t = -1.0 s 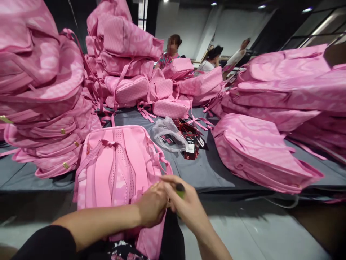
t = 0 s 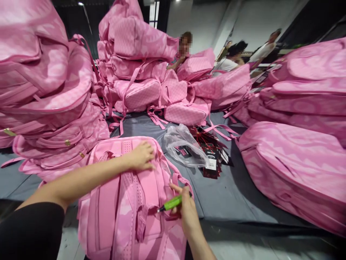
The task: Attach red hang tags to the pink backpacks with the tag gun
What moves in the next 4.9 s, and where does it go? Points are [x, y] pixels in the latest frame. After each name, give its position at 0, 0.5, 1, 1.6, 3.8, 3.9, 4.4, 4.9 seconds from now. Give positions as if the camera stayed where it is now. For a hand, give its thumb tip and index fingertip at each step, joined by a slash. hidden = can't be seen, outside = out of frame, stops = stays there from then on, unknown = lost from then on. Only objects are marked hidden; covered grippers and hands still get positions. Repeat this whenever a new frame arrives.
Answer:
pink backpack with padded straps: [131, 199] [127, 193] [124, 188] [125, 186] [165, 242] [165, 235] [172, 244] [165, 231]
green pen-shaped tool: [174, 202] [180, 186] [173, 183] [172, 181] hidden [225, 221] [180, 212] [186, 204]
left hand: [155, 168]/[149, 159] [155, 181]/[150, 176] [153, 179]/[149, 177] [153, 178]/[149, 177] [191, 235]/[174, 217] [173, 215]/[164, 202] [157, 180]/[165, 161] [158, 192]/[173, 160]
right hand: [185, 184]/[169, 185] [169, 177]/[171, 182] [162, 177]/[163, 179] [161, 175]/[163, 179] unknown

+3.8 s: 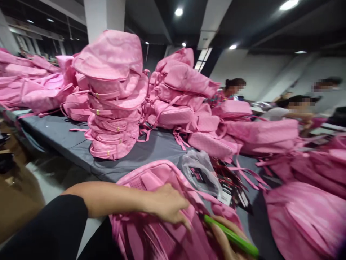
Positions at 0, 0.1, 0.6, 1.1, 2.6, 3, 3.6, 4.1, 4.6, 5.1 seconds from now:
pink backpack with padded straps: [168, 217] [168, 216] [172, 223] [166, 217] [166, 208] [164, 205] [164, 203] [164, 202] [165, 203] [168, 206]
green pen-shaped tool: hidden [221, 224] [185, 204] [191, 205] [180, 193] [178, 192] [180, 193] [179, 192] [179, 193] [183, 195]
left hand: [190, 219]/[179, 205] [178, 205]/[173, 195] [172, 178]/[183, 167] [168, 191]/[189, 171] [171, 178]/[181, 171] stops

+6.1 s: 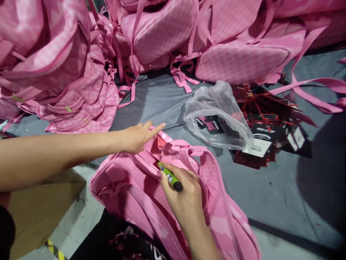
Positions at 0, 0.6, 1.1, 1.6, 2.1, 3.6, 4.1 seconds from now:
pink backpack with padded straps: [169, 199] [169, 196] [163, 191] [158, 190] [156, 189] [152, 178] [148, 178]
green pen-shaped tool: [170, 177] [161, 172] [154, 166] [155, 166] [154, 165] [208, 122] [222, 129]
left hand: [142, 145]/[164, 125] [140, 147]/[165, 124] [140, 143]/[164, 126] [140, 142]/[164, 125] [141, 142]/[164, 125] [137, 140]/[163, 127] [154, 139]/[164, 121]
right hand: [165, 173]/[162, 166] [157, 169]/[154, 162] [148, 162]/[147, 155] [148, 161]/[148, 154] [148, 161]/[149, 154] [204, 114]/[208, 121] [220, 128]/[211, 122]

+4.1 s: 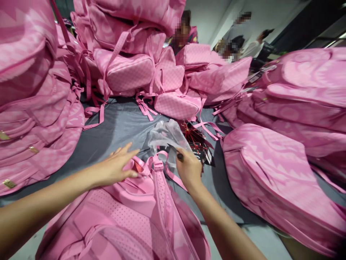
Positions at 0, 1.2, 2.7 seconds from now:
pink backpack with padded straps: [130, 217] [124, 240] [131, 232]
green pen-shaped tool: [180, 156] [128, 194] [116, 176]
left hand: [132, 169]/[140, 150] [101, 194]/[101, 174] [100, 190]/[101, 170]
right hand: [179, 155]/[173, 150] [129, 195]/[126, 196] [113, 181]/[113, 187]

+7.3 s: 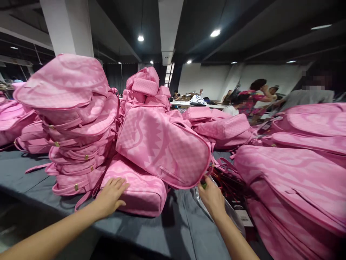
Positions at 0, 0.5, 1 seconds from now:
green pen-shaped tool: [204, 183] [214, 168] [229, 144]
pink backpack with checkered base: [135, 186] [136, 187] [135, 176]
pink shark-mouth backpack: [164, 147] [175, 148] [189, 150]
left hand: [122, 199]/[129, 184] [118, 196]/[128, 185] [123, 178]/[132, 171]

